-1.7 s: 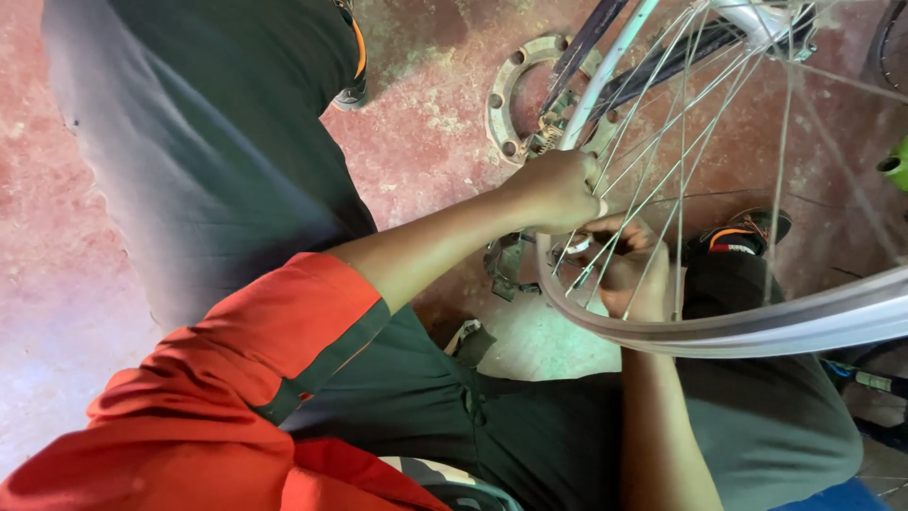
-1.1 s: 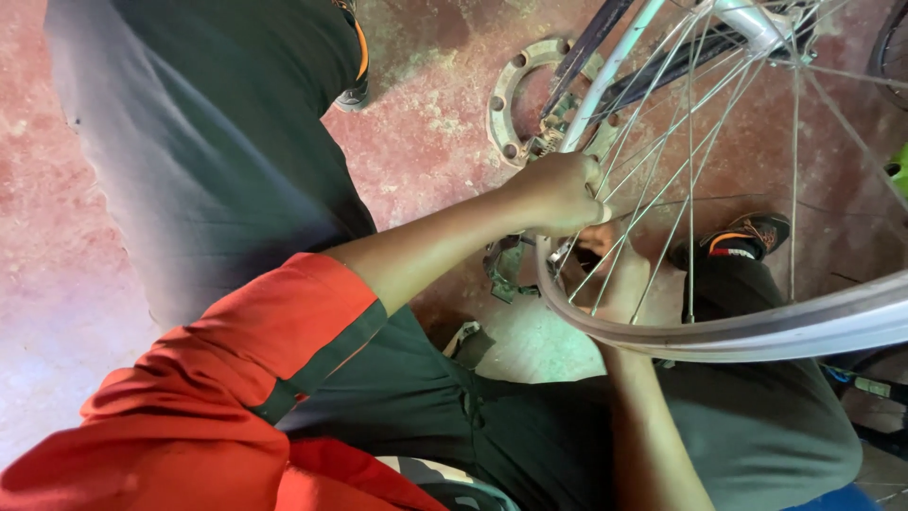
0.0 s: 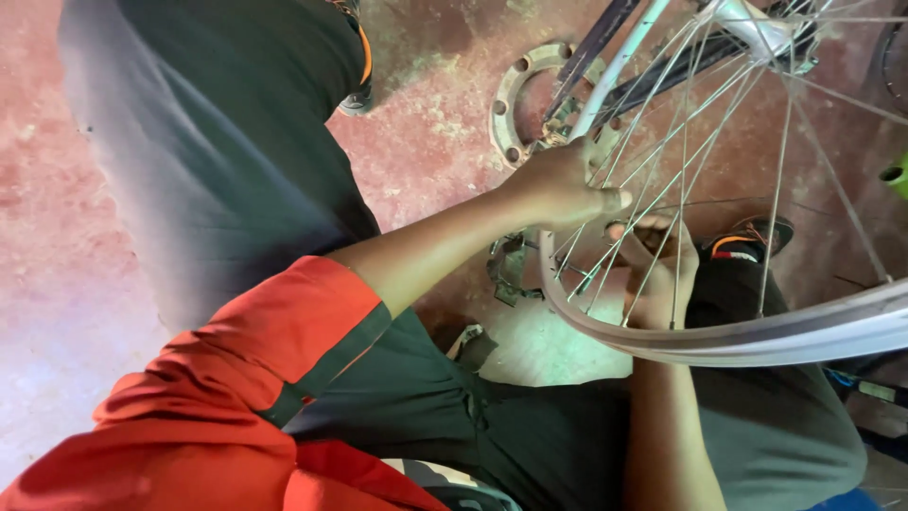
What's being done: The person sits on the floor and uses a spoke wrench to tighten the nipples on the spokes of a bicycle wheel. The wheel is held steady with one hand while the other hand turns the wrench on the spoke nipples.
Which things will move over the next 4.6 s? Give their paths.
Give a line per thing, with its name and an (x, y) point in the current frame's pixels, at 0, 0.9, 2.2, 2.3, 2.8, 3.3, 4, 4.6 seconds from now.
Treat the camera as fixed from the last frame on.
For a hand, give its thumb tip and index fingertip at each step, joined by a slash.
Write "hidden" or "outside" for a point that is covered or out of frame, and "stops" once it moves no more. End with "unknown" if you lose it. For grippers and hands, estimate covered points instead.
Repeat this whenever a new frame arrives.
left hand: (618, 201)/(595, 172) (666, 123)/(634, 156) (626, 149)/(599, 159) (630, 158)/(610, 191) (663, 125)/(631, 158) (645, 129)/(614, 150) (621, 149)/(609, 157) (637, 156)/(592, 149)
right hand: (622, 226)/(645, 222) (639, 226)/(655, 227) (621, 224)/(640, 229) (619, 222)/(638, 230) (623, 234)/(633, 231) (621, 233)/(636, 230) (612, 230)/(625, 234) (612, 226)/(625, 233)

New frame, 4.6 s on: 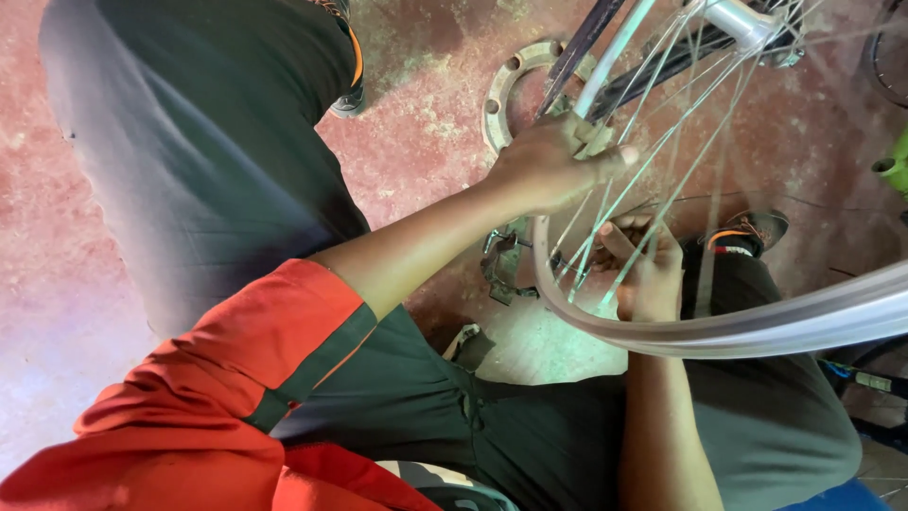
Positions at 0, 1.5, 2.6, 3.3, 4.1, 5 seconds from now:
left hand: (629, 154)/(586, 147) (586, 168)/(594, 157) (592, 181)/(594, 177) (593, 184)/(596, 182) (598, 199)/(593, 189) (633, 167)/(627, 158)
right hand: (608, 224)/(621, 230) (606, 220)/(619, 227) (562, 235)/(576, 227) (544, 238)/(571, 244) (547, 257)/(554, 237) (614, 217)/(630, 211)

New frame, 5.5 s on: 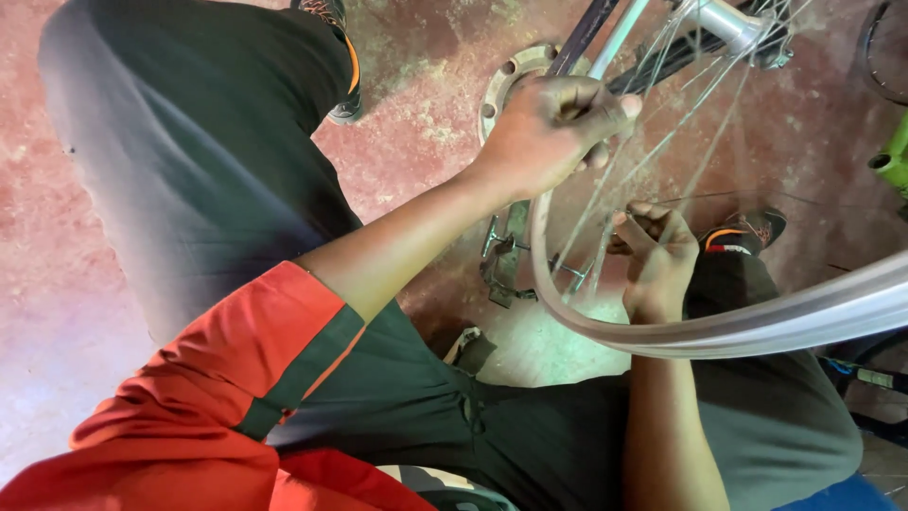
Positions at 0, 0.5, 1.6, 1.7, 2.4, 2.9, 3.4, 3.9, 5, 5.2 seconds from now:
left hand: (634, 117)/(617, 142) (619, 121)/(604, 144) (594, 144)/(594, 148) (595, 140)/(592, 148) (591, 146)/(585, 147) (613, 141)/(570, 148) (646, 128)/(630, 160) (678, 160)/(712, 117) (596, 162)/(596, 180) (588, 158)/(593, 160)
right hand: (625, 218)/(638, 213) (627, 228)/(635, 210) (605, 218)/(623, 217) (605, 220)/(620, 217) (600, 224)/(613, 218) (597, 224)/(610, 216) (603, 222)/(615, 217) (599, 229)/(604, 216) (594, 245)/(606, 218) (590, 226)/(602, 218)

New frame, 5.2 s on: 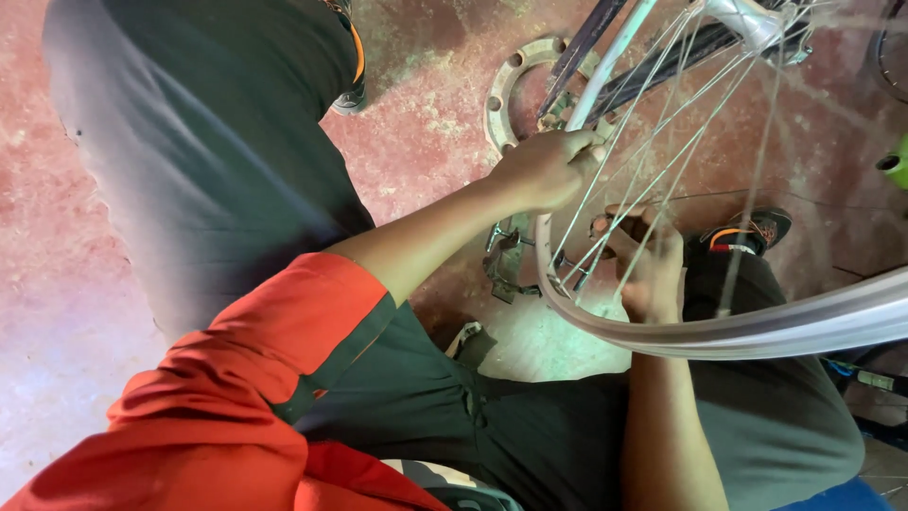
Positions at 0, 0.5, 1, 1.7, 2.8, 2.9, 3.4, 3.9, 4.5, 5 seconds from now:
small round metal spoke wrench: hidden hidden hidden hidden (572, 245) (571, 247) (558, 256) (554, 258) (560, 260) (574, 275)
left hand: (596, 156)/(600, 158) (593, 158)/(601, 156) (607, 186)/(604, 192) (638, 184)/(621, 204) (598, 204)/(587, 202) (595, 205)/(585, 202) (598, 204)/(595, 202) (602, 213)/(598, 210) (603, 214)/(602, 215) (603, 240)/(567, 248)
right hand: (596, 225)/(608, 217) (600, 223)/(612, 215) (595, 221)/(608, 215) (597, 222)/(609, 215) (565, 232)/(583, 225) (569, 230)/(585, 222) (556, 240)/(574, 234) (550, 245)/(574, 243) (564, 263)/(574, 225) (573, 276)/(591, 246)

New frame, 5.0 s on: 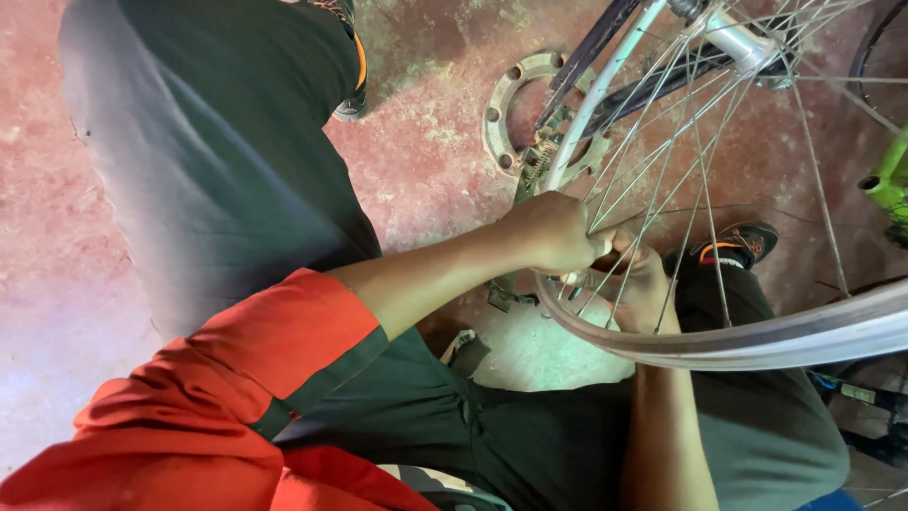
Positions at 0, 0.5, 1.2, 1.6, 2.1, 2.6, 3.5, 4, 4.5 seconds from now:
small round metal spoke wrench: (573, 278) hidden hidden hidden hidden (565, 269) (593, 257) (588, 277) (580, 280)
left hand: (605, 245)/(568, 252) (594, 253)/(562, 252) (576, 255)/(557, 254) (619, 250)/(586, 274) (607, 257)/(564, 260) (593, 215)/(586, 228) (593, 227)/(597, 233) (590, 230)/(592, 240) (596, 230)/(599, 235)
right hand: (572, 280)/(591, 250) (573, 275)/(594, 253) (566, 265)/(589, 251) (595, 259)/(594, 240) (592, 269)/(595, 244) (556, 258)/(571, 274) (608, 254)/(609, 265) (582, 276)/(579, 264) (578, 276)/(588, 265)

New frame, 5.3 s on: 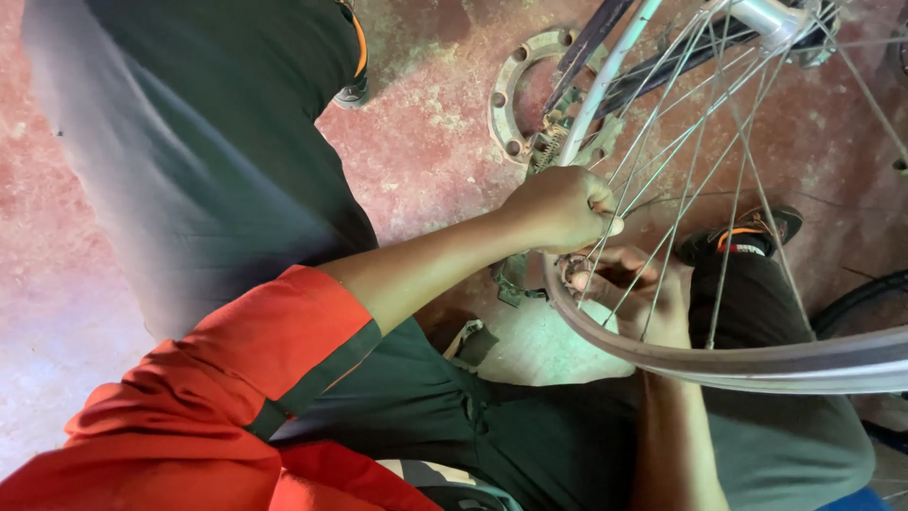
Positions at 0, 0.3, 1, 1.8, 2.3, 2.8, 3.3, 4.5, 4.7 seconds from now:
small round metal spoke wrench: (573, 270) (579, 278) (596, 261) (593, 250) (608, 247) (622, 237) stops
left hand: (602, 224)/(603, 232) (607, 229)/(608, 238) (609, 227)/(610, 234) (615, 206)/(611, 199) (587, 201)/(587, 197) (640, 196)/(615, 226) (668, 135)/(648, 159) (641, 144)/(639, 176) (645, 148)/(637, 177)
right hand: (572, 283)/(588, 259) (592, 287)/(582, 262) (606, 263)/(610, 244) (597, 247)/(608, 237) (616, 240)/(628, 241) (631, 229)/(638, 249) (639, 229)/(642, 227) (635, 225)/(637, 241) (633, 226)/(638, 240)

